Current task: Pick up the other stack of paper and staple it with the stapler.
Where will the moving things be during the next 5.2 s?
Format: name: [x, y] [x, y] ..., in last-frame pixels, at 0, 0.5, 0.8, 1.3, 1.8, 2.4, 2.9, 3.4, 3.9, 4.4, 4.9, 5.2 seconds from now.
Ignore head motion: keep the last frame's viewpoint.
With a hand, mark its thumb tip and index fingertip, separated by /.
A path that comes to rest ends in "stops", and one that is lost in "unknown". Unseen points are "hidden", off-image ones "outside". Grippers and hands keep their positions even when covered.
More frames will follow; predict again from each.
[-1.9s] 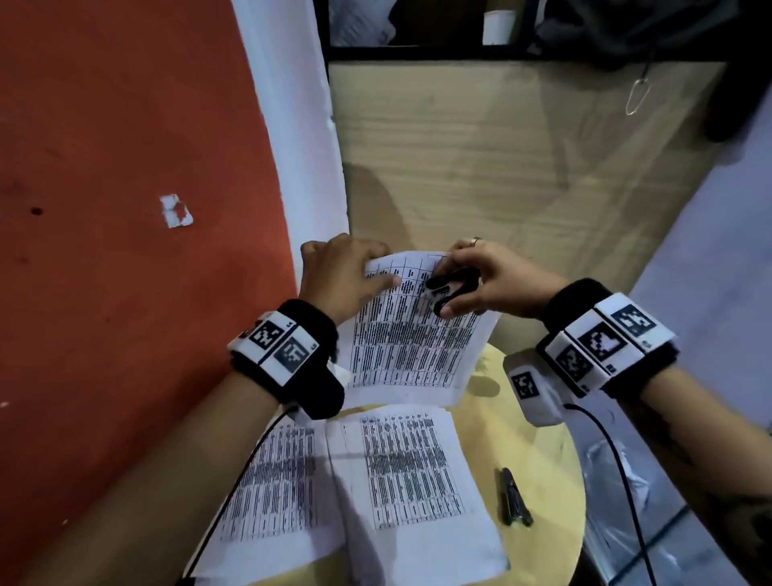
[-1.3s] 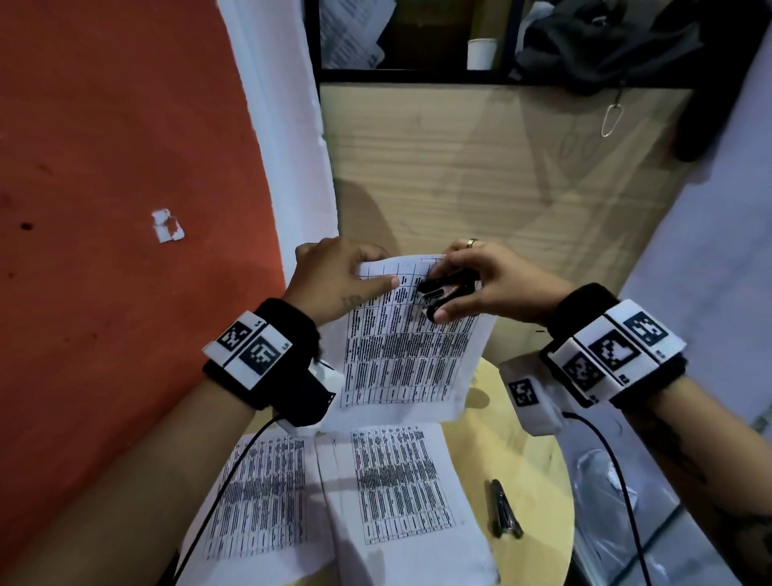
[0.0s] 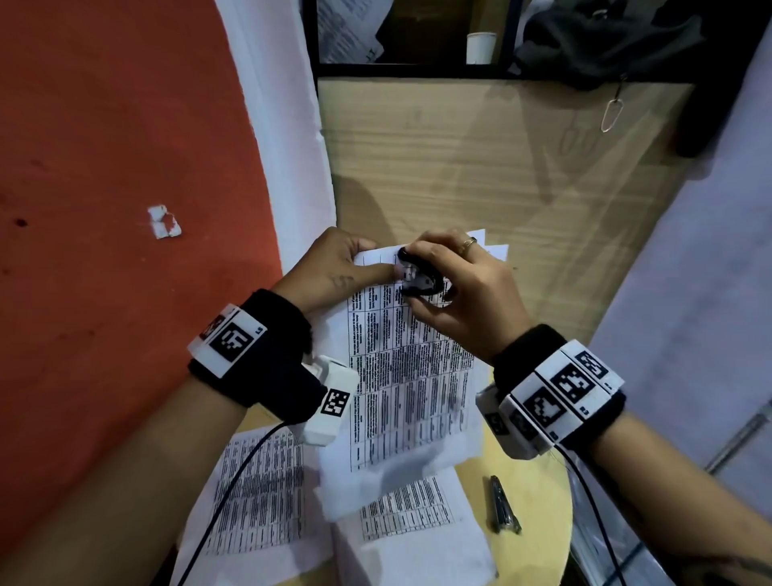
small black staple remover: [421, 273] [415, 280] [417, 282] [421, 273] [449, 263] [430, 297] [424, 301] [438, 296] [418, 286] stops
set of printed sheets: [404, 372] [406, 377] [405, 381] [411, 363] [395, 315] [390, 338] [390, 344] [407, 344] [405, 361] [404, 357] [409, 357] [412, 361]
left hand: [407, 275]/[393, 280] [406, 278]/[406, 274] [401, 281]/[406, 276] [405, 275]/[406, 274] [396, 256]/[391, 257] [406, 278]/[395, 269] [403, 292]/[392, 280] [392, 290]/[381, 287] [395, 282]/[393, 284] [398, 281]/[390, 283] [402, 281]/[395, 282] [395, 283]/[397, 280]
right hand: [409, 294]/[405, 250] [406, 287]/[399, 260] [403, 286]/[401, 266] [407, 279]/[406, 259] [417, 268]/[433, 249] [413, 315]/[417, 283] [412, 331]/[406, 294] [421, 327]/[415, 289] [404, 304]/[404, 271] [404, 298]/[404, 271] [404, 297]/[404, 267] [402, 289]/[404, 271]

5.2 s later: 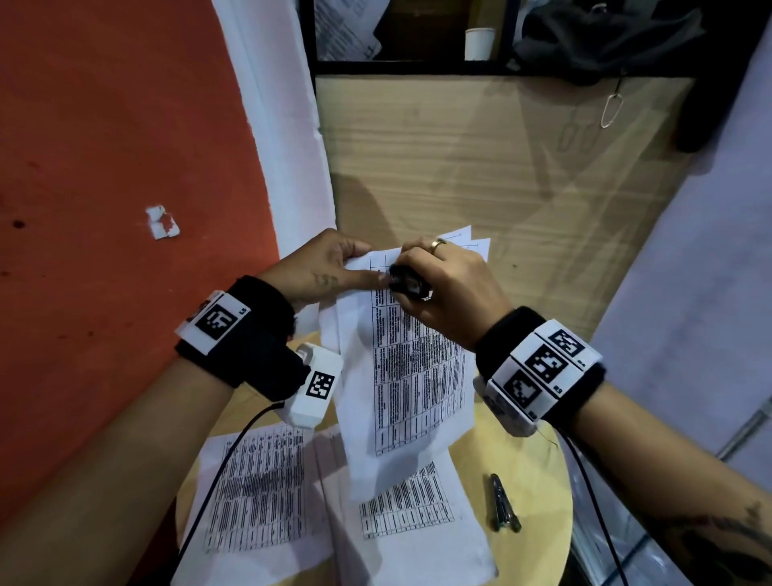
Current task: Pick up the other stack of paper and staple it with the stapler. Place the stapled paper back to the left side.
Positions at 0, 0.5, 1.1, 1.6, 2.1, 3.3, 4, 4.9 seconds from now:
small black staple remover: [410, 283] [419, 280] [440, 297] [454, 310] [463, 302] [413, 493] [421, 511] [426, 508]
set of printed sheets: [408, 361] [394, 359] [392, 321] [392, 326] [398, 323] [256, 508] [259, 496] [259, 496]
set of printed sheets: [409, 515] [409, 515] [409, 515] [409, 515] [409, 515] [409, 515] [409, 515] [413, 487]
left hand: [391, 283]/[394, 279] [393, 277]/[399, 282] [376, 253]/[366, 256] [366, 258]/[365, 255] [314, 261]/[298, 261] [220, 485]/[186, 480] [384, 484]/[355, 454] [386, 480]/[360, 449]
right hand: [398, 288]/[400, 271] [397, 290]/[408, 270] [412, 298]/[432, 293] [438, 322]/[444, 299] [451, 317]/[455, 290] [402, 499]/[407, 496] [408, 517]/[420, 523] [416, 509]/[413, 508]

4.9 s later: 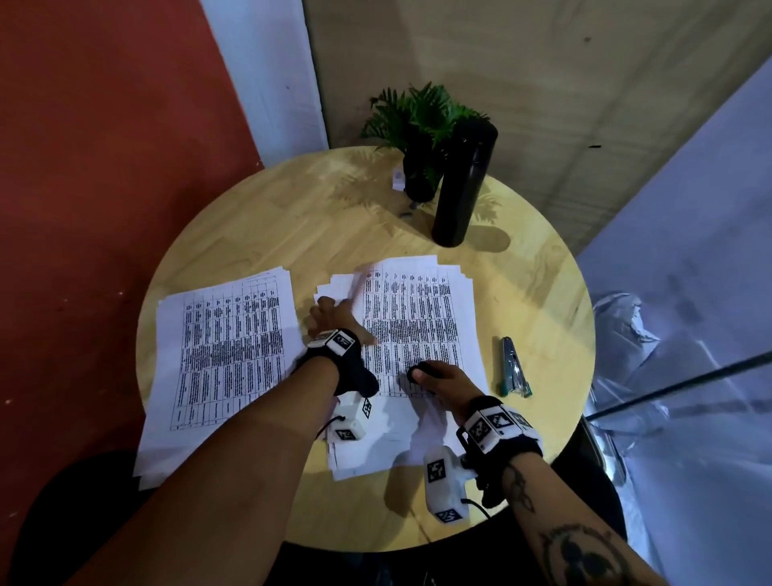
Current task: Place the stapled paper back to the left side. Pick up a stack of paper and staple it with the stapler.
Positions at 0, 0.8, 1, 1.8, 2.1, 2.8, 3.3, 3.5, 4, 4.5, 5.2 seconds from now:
small black staple remover: [422, 371] [421, 372] [434, 358] [458, 160] [476, 68] outside hidden hidden hidden hidden hidden
set of printed sheets: [408, 353] [406, 353] [408, 341] [397, 248] [351, 161] hidden hidden hidden hidden hidden hidden
left hand: [377, 341]/[347, 306] [373, 324]/[338, 315] [374, 323]/[365, 315] [342, 252]/[332, 237] [268, 74]/outside outside outside unknown
right hand: [410, 373]/[408, 369] [412, 374]/[411, 370] [423, 355]/[421, 354] [432, 190]/[425, 134] [424, 125]/[408, 59] outside unknown

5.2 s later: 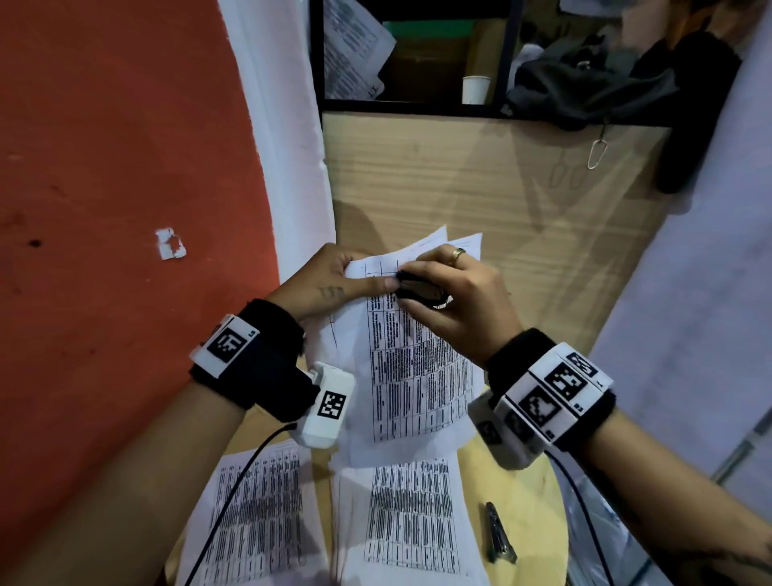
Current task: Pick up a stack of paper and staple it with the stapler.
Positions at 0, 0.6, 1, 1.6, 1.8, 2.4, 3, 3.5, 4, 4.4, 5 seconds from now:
small black staple remover: [421, 289] [430, 286] [434, 332] [434, 308] [439, 308] [443, 302] [421, 306] [422, 306] [420, 311] [433, 292] [423, 294]
set of printed sheets: [410, 360] [412, 345] [401, 348] [391, 366] [402, 365] [408, 359] [403, 385] [405, 383] [408, 395] [411, 368] [409, 363]
left hand: [395, 285]/[400, 280] [406, 275]/[396, 279] [405, 280]/[382, 272] [402, 309]/[391, 299] [410, 296]/[392, 289] [416, 288]/[397, 287] [419, 293]/[387, 297] [421, 299]/[398, 302] [408, 307]/[400, 306] [406, 285]/[410, 286] [417, 275]/[407, 278]
right hand: [400, 297]/[400, 268] [403, 285]/[415, 275] [417, 336]/[428, 326] [411, 333]/[413, 300] [413, 331]/[416, 298] [416, 324]/[423, 289] [418, 321]/[407, 295] [414, 307]/[408, 291] [411, 311]/[409, 304] [407, 299]/[417, 274] [403, 298]/[413, 281]

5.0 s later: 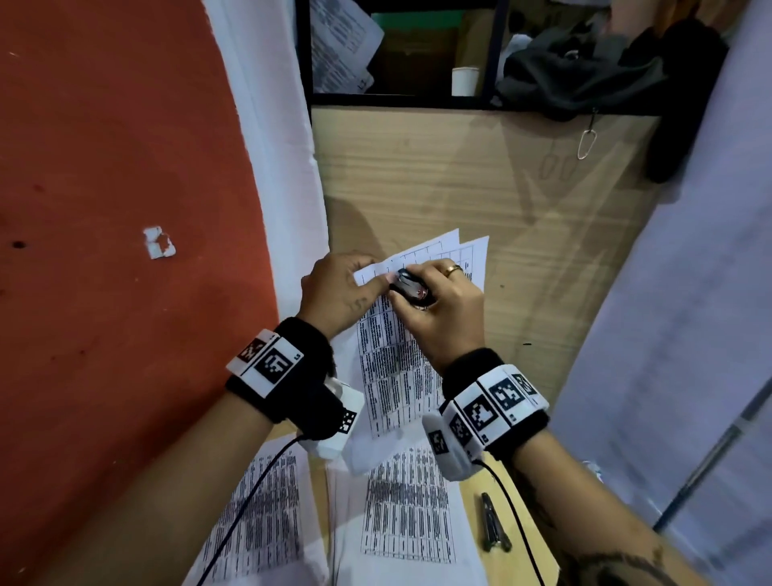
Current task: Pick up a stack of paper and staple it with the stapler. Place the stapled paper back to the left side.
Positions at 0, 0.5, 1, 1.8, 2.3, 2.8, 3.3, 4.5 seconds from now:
small black staple remover: [411, 288] [433, 316] [435, 327] [442, 302] [426, 419] [410, 514] [415, 520] [431, 418]
set of printed sheets: [398, 356] [375, 357] [381, 370] [382, 333] [273, 434] [245, 517] [252, 508] [252, 508]
set of printed sheets: [408, 511] [408, 511] [408, 511] [408, 511] [408, 511] [408, 511] [408, 511] [403, 464]
left hand: [404, 268]/[396, 271] [377, 282]/[360, 281] [369, 304]/[367, 300] [333, 328]/[326, 313] [232, 411]/[222, 403] [208, 499]/[196, 493] [327, 449]/[317, 437] [365, 457]/[362, 441]
right hand: [391, 291]/[401, 275] [409, 322]/[423, 302] [419, 346]/[421, 315] [450, 316]/[433, 289] [420, 414]/[419, 417] [403, 507]/[411, 521] [405, 507]/[415, 525] [417, 427]/[423, 412]

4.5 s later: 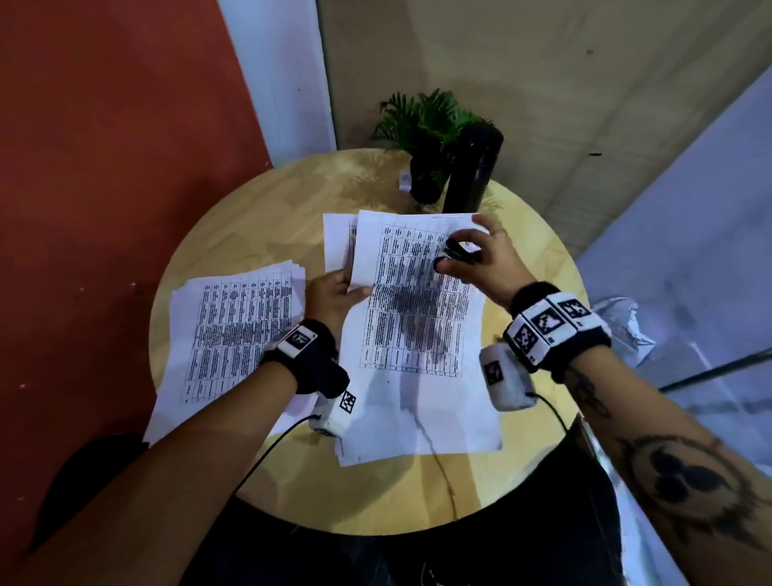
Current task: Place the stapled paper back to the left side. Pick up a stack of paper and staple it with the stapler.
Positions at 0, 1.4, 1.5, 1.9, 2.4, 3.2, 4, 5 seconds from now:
small black staple remover: [456, 254] outside outside outside outside outside outside outside
set of printed sheets: [414, 312] [445, 95] [467, 94] [466, 80] [450, 180] [433, 203] [451, 235] [425, 44]
left hand: [367, 295]/[363, 276] outside outside outside outside outside outside outside
right hand: [436, 265]/[446, 244] [519, 38]/outside [533, 23]/outside [545, 2]/outside outside outside outside outside

